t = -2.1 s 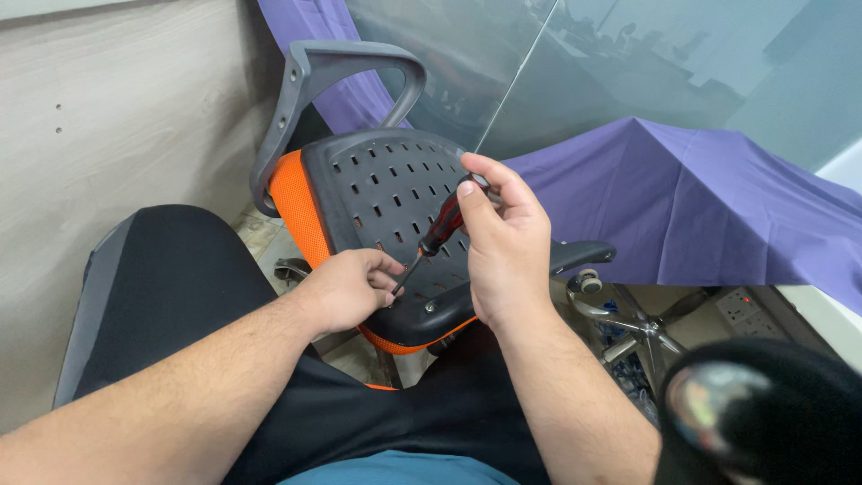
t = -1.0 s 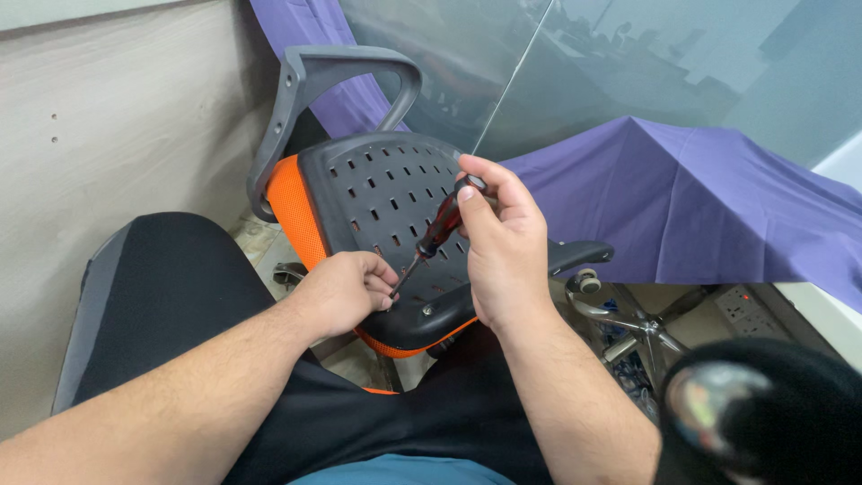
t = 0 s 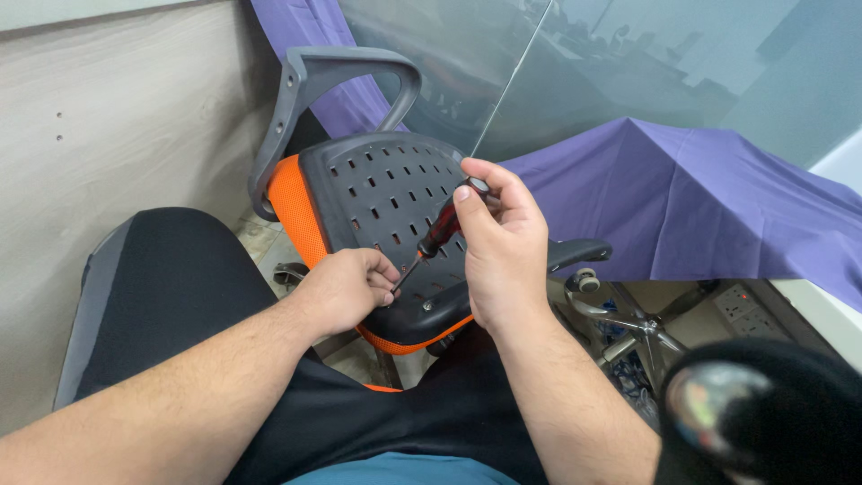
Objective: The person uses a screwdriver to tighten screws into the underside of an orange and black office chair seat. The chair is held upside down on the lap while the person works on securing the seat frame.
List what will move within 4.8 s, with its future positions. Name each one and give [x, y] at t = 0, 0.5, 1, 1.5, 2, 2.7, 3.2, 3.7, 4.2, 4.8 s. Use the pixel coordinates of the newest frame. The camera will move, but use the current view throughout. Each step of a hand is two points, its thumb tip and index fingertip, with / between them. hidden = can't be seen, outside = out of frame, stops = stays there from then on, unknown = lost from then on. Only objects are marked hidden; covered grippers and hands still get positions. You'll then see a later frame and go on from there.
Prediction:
right hand: [463, 185]/[461, 156] [473, 194]/[478, 164] [478, 186]/[470, 163] [472, 189]/[470, 166] [482, 189]/[474, 162] [472, 186]/[474, 155] [472, 196]/[470, 163] [469, 184]/[469, 155] [482, 188]/[478, 158] [468, 186]/[474, 154]

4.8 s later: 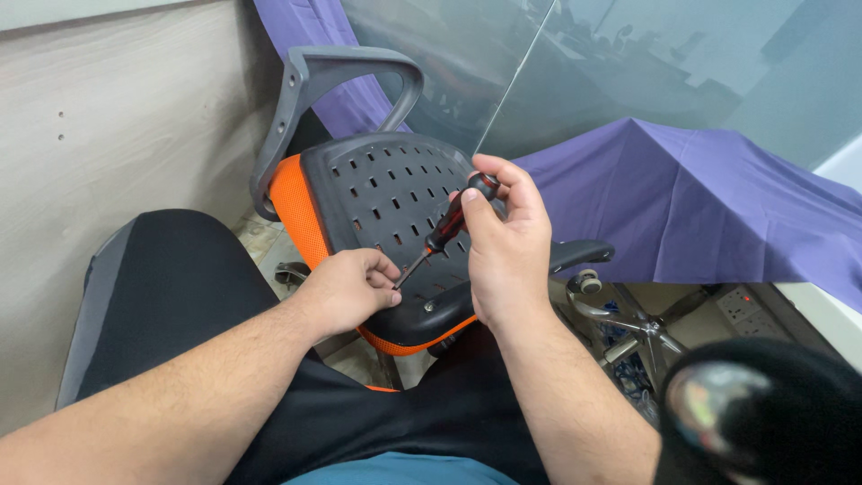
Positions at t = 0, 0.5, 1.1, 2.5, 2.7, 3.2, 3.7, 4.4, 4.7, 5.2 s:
left hand: [392, 297]/[392, 282] [393, 295]/[401, 282] [393, 297]/[406, 279] [392, 302]/[387, 289] [395, 299]/[405, 284] [400, 289]/[413, 282] [395, 292]/[401, 282] [390, 301]/[385, 286] [392, 297]/[396, 286] [388, 301]/[388, 288]
right hand: [467, 187]/[473, 155] [482, 191]/[475, 160] [474, 184]/[477, 153] [468, 189]/[474, 157] [476, 191]/[481, 156] [474, 195]/[497, 156] [480, 189]/[481, 156] [484, 186]/[481, 157] [484, 187]/[487, 155] [492, 191]/[484, 160]

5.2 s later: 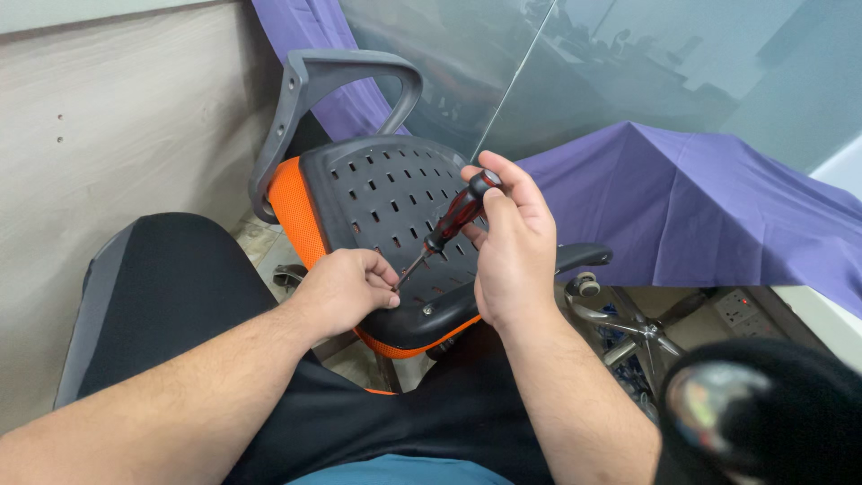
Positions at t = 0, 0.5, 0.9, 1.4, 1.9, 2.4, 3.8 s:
right hand: [492, 191]/[484, 160] [487, 185]/[483, 159] [478, 179]/[477, 150] [474, 173]/[474, 145] [476, 177]/[471, 146] [471, 177]/[473, 148] [469, 183]/[473, 145]

